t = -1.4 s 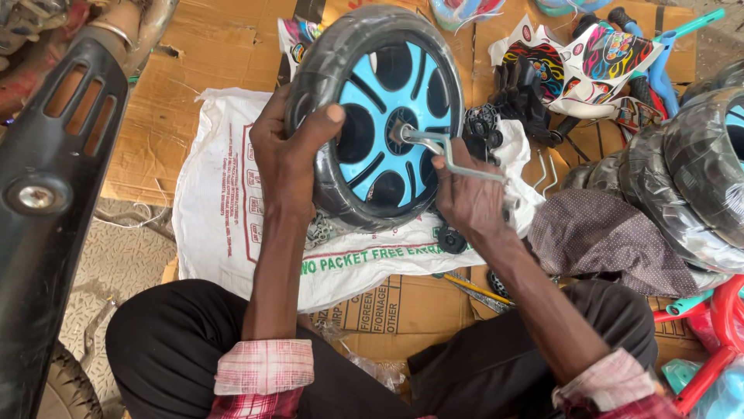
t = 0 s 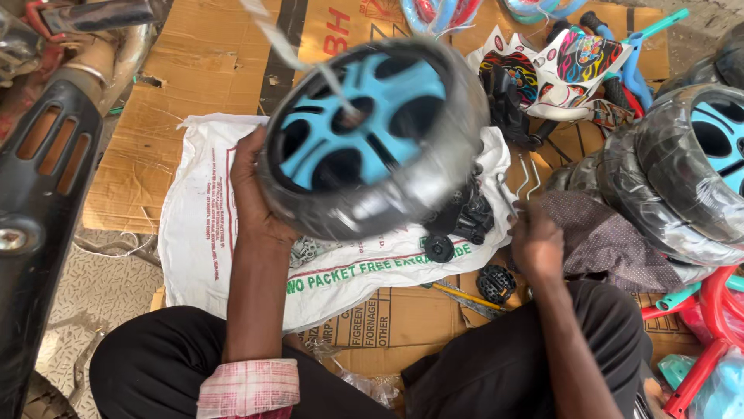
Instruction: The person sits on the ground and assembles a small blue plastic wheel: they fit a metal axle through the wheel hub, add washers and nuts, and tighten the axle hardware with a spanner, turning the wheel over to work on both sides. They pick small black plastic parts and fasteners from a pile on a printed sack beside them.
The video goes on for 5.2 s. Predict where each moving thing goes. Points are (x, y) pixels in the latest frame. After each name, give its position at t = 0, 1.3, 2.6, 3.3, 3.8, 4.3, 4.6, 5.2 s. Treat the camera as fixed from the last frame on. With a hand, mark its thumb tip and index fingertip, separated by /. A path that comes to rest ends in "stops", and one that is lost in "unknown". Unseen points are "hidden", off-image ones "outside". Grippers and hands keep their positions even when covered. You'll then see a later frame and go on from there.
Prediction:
blue and black wheel with metal crank axle: (370, 137) (274, 110) (296, 158) stops
colourful flame sticker sheets: (556, 70) (590, 62) (557, 79) stops
round black plastic hub cap: hidden hidden hidden (455, 138) (418, 147) (367, 162) (349, 146) (323, 155)
left hand: (256, 125)/(288, 115) (169, 125)/(208, 105) (260, 137)/(246, 136) (265, 140)/(251, 139) (268, 141)/(251, 141) stops
right hand: (521, 216)/(519, 204) (621, 114)/(621, 114) (472, 175)/(465, 156) (438, 160)/(452, 116) (417, 170)/(432, 138) (357, 191)/(373, 145) (337, 172)/(361, 133) (341, 187)/(343, 161)

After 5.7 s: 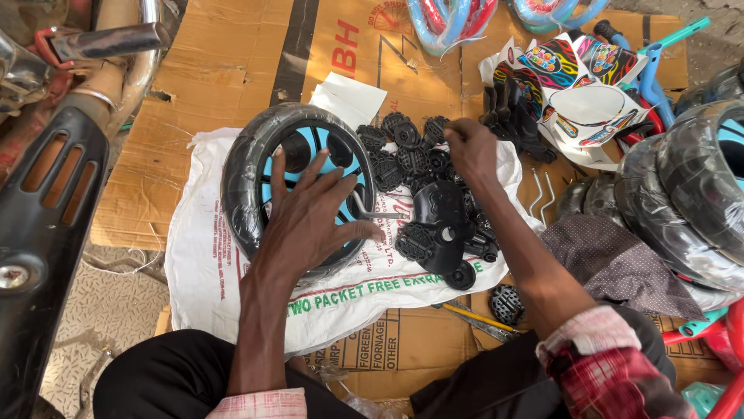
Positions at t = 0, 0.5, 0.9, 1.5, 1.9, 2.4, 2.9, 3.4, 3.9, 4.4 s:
blue and black wheel with metal crank axle: (298, 190) (299, 189) (305, 188) (310, 169) stops
round black plastic hub cap: (329, 183) (327, 194) (326, 189) (330, 168) (330, 162) (332, 165) stops
black plastic spacer bushing: hidden hidden hidden (472, 150) (363, 286) (411, 238) (468, 181) (431, 173) (395, 181) (402, 214)
small metal washer: hidden hidden hidden hidden hidden hidden (425, 169) (405, 167) (360, 160) (344, 165)
left hand: (381, 239)/(357, 181) (316, 167)/(314, 153) (287, 166)/(252, 166) (295, 123)/(245, 131) (294, 120)/(260, 134) (296, 129)/(255, 135) (295, 133)/(259, 140) (296, 133)/(248, 135) stops
right hand: (449, 131)/(449, 124) (424, 157)/(417, 152) (468, 164)/(461, 163) (470, 158)/(469, 138) (345, 288)/(334, 278) (304, 297)/(301, 283) (425, 178)/(431, 166) (405, 175)/(417, 164) (357, 170)/(366, 157) (403, 201)/(407, 180)

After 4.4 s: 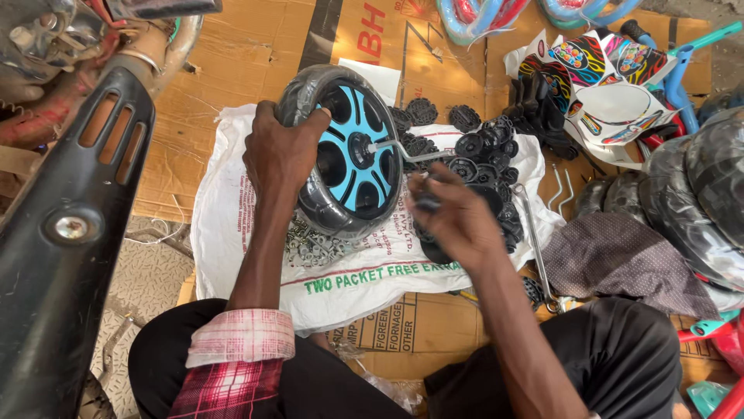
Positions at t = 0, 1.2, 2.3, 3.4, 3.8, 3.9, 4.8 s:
blue and black wheel with metal crank axle: (341, 150) (339, 150) (341, 150) (343, 149) (350, 149) (358, 151) (363, 149)
round black plastic hub cap: (360, 150) (360, 150) (363, 153) (362, 151) (369, 159) (377, 166) (380, 163)
black plastic spacer bushing: (427, 200) (469, 157) (411, 174) hidden hidden hidden (399, 171)
small metal washer: (372, 148) (371, 149) (373, 154) (372, 151) (378, 163) (386, 171) (388, 167)
left hand: (329, 117)/(283, 114) (328, 119)/(287, 117) (328, 120)/(293, 120) (326, 119)/(291, 110) (338, 132)/(307, 98) (346, 145)/(320, 98) (351, 136)/(324, 101)
right hand: (430, 186)/(432, 167) (471, 159)/(470, 138) (402, 178)/(416, 209) (395, 134)/(396, 134) (397, 157)/(401, 152) (408, 169)/(408, 162) (379, 217)/(404, 159)

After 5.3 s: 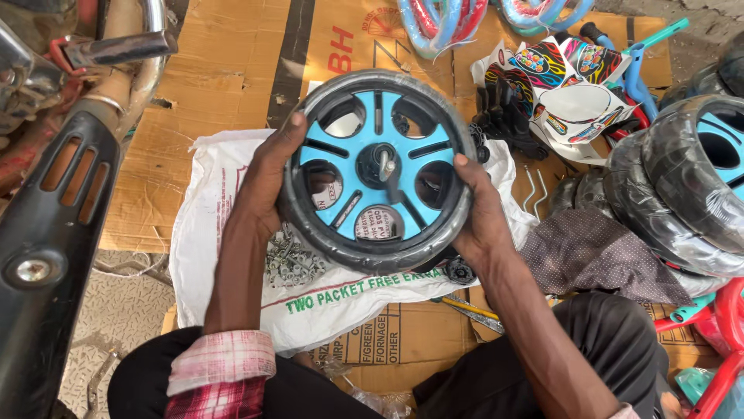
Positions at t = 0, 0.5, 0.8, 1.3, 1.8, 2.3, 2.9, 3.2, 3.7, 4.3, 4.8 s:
blue and black wheel with metal crank axle: (377, 171) (410, 99) (372, 116) (292, 139) (284, 144) (289, 146) (315, 160) (324, 165) (339, 183) (324, 183) (327, 178)
round black plastic hub cap: (378, 164) (371, 112) hidden hidden hidden hidden hidden hidden hidden hidden hidden
black plastic spacer bushing: (387, 170) (340, 110) hidden hidden hidden hidden hidden hidden hidden hidden hidden
small metal washer: (358, 151) (358, 113) hidden hidden hidden hidden hidden hidden hidden hidden hidden
round black plastic hub cap: hidden hidden hidden hidden hidden (482, 172) (470, 164) (477, 150) (453, 160) (425, 150) (428, 158)
left hand: (299, 121)/(317, 121) (317, 131)/(319, 101) (306, 127)/(327, 112) (277, 132)/(324, 125) (276, 151)/(317, 142) (282, 146)/(318, 135) (290, 137)/(320, 127) (299, 141)/(327, 131) (311, 148)/(334, 139) (276, 159)/(293, 157) (398, 165)/(380, 129)
right hand: (463, 155)/(436, 157) (395, 171)/(461, 143) (342, 195)/(409, 154) (333, 233)/(338, 218) (469, 170)/(445, 151) (500, 164)/(495, 165) (450, 193)/(480, 142) (500, 153)/(490, 125) (476, 153)/(460, 140) (433, 157)/(438, 132) (440, 161)/(439, 136)

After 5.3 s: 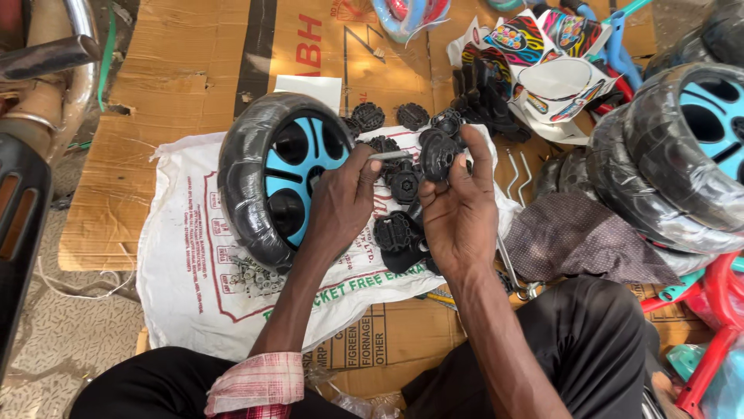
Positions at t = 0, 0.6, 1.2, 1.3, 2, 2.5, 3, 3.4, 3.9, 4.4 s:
round black plastic hub cap: (437, 155) (407, 158) (408, 156) (407, 152) (412, 165) (402, 179) (408, 180) (406, 177) hidden hidden
left hand: (378, 159)/(375, 164) (383, 165)/(390, 167) (397, 167)/(391, 167) (399, 166)/(393, 168) (406, 149)/(383, 188) (402, 152)/(381, 192) (397, 157)/(383, 195) (402, 159)/(378, 195) (401, 146)/(399, 165) (399, 146)/(398, 180)
right hand: (461, 158)/(461, 133) (397, 171)/(420, 138) (404, 169)/(424, 139) (406, 171)/(423, 140) (405, 177)/(417, 151) (416, 180)/(405, 149) (428, 146)/(404, 148) (429, 142)/(401, 158) (429, 143)/(407, 160) (426, 144)/(397, 162)

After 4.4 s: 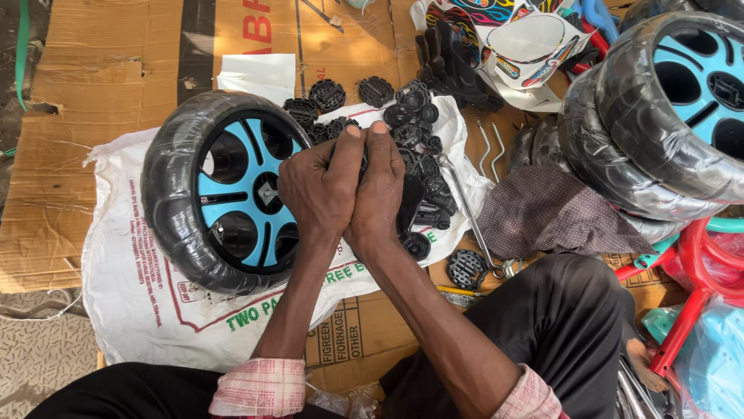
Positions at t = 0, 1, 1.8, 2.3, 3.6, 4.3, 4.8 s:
blue and black wheel with metal crank axle: (228, 192) (226, 192) (227, 192) (227, 192) (234, 200) (245, 193) (247, 179)
round black plastic hub cap: hidden (359, 177) (340, 157) hidden (319, 160) (302, 177) (282, 175)
left hand: (350, 131)/(355, 166) (349, 132)/(344, 173) (353, 141)/(350, 175) (352, 141)/(351, 177) (217, 157)/(154, 136) (223, 150)/(160, 128) (205, 122)/(172, 106)
right hand: (382, 125)/(352, 147) (357, 103)/(350, 131) (337, 99)/(353, 136) (338, 101)/(352, 136) (328, 189)/(313, 137) (302, 208)/(313, 157) (294, 201)/(293, 154)

